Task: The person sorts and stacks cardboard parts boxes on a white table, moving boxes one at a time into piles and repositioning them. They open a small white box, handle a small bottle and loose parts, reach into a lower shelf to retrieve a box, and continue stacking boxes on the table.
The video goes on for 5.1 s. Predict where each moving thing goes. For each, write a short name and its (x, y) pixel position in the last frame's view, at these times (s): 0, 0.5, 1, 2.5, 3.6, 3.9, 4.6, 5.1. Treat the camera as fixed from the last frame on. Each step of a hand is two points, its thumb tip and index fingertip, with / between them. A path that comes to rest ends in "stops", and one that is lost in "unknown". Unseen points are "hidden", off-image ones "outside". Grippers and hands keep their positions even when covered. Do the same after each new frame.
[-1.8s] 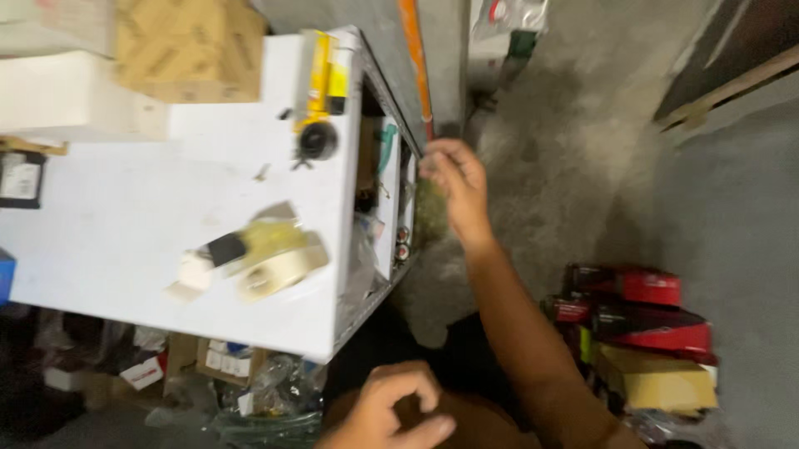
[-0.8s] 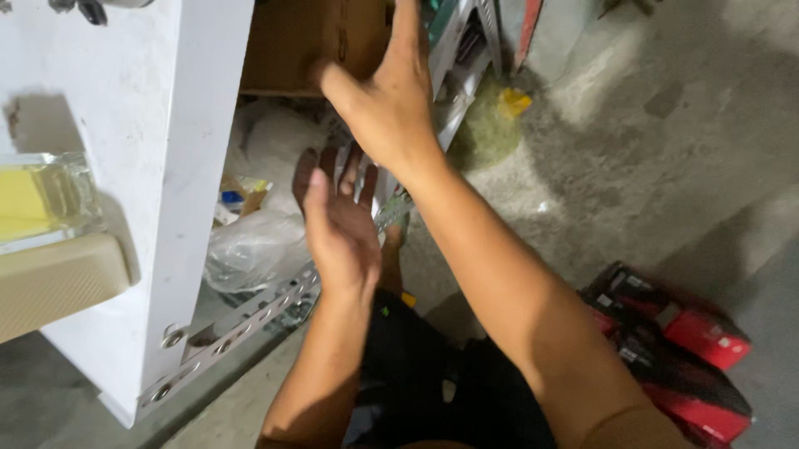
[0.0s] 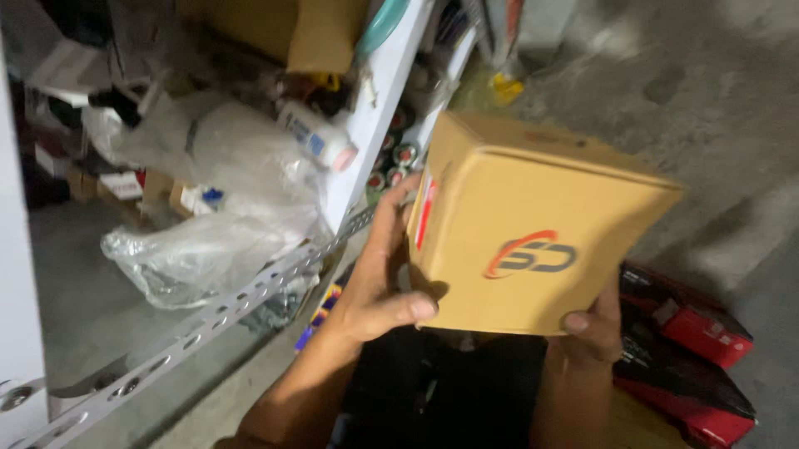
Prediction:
brown cardboard box with SD logo: (537, 231) (470, 324) (434, 213) hidden hidden hidden hidden hidden
small white box: hidden (240, 167) hidden hidden outside hidden hidden hidden
left hand: (430, 308)/(423, 176) (417, 318)/(423, 242) (306, 285)/(320, 204) outside (199, 264)/(222, 238) (139, 233)/(164, 204) outside outside
right hand: (572, 318)/(577, 226) (549, 354)/(569, 241) (487, 251)/(511, 161) (482, 225)/(566, 189) (405, 348)/(427, 342) unknown

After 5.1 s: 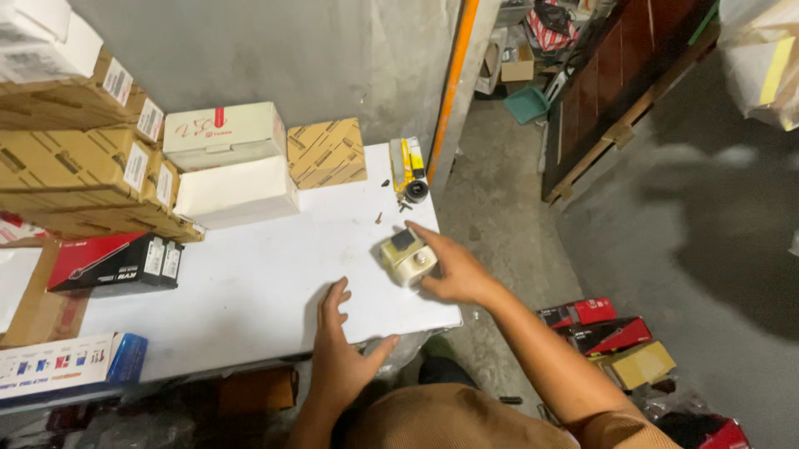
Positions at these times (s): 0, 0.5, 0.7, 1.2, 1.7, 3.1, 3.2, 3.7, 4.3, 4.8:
pair of perfume bottles, yellow glass and cream: (407, 256) (394, 276) (388, 288) (360, 324) (351, 300) (366, 149) stops
yellow utility knife, blade case and highlighter bunch: (406, 162) (406, 162) (402, 169) (386, 176) (379, 196) (381, 215) stops
round black and metal part: (416, 191) (416, 191) (416, 191) (416, 191) (415, 224) (409, 235) stops
left hand: (394, 339)/(343, 279) (406, 294)/(374, 253) (409, 297)/(370, 268) (385, 330)/(333, 314) (376, 308)/(324, 293) (363, 174)/(341, 133) (366, 170)/(344, 133) (365, 198)/(342, 173) (369, 241)/(362, 213) (372, 235)/(377, 199)
right hand: (425, 282)/(409, 221) (449, 189)/(441, 173) (408, 166)/(413, 144) (379, 179)/(386, 154) (376, 210)/(375, 182) (383, 175)/(394, 133) (390, 175)/(398, 144) (385, 168)/(390, 164) (388, 174)/(392, 168) (401, 204)/(402, 195)

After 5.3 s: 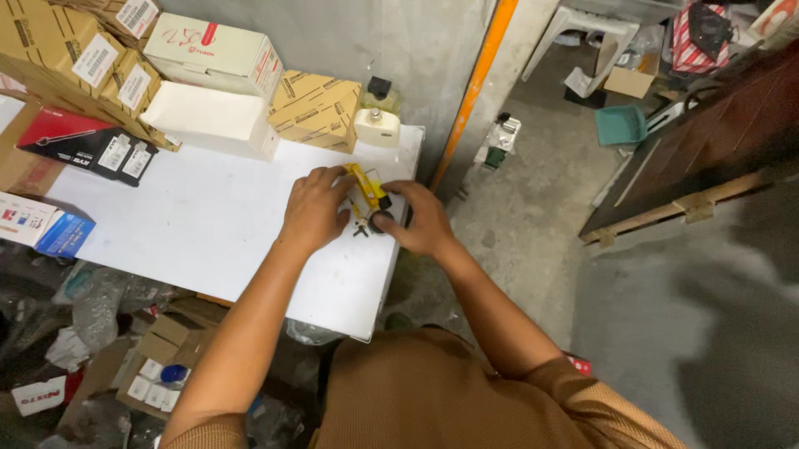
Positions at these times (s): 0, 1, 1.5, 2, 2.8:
yellow utility knife, blade case and highlighter bunch: (365, 190) (391, 166) (377, 167) stops
left hand: (345, 214)/(354, 179) (374, 179)/(376, 164) (353, 183)/(340, 160) (366, 177)/(349, 154) (365, 174)/(347, 153)
right hand: (377, 219)/(386, 188) (391, 230)/(399, 202) (390, 229)/(391, 201) (406, 197)/(416, 159) (406, 181)/(413, 156)

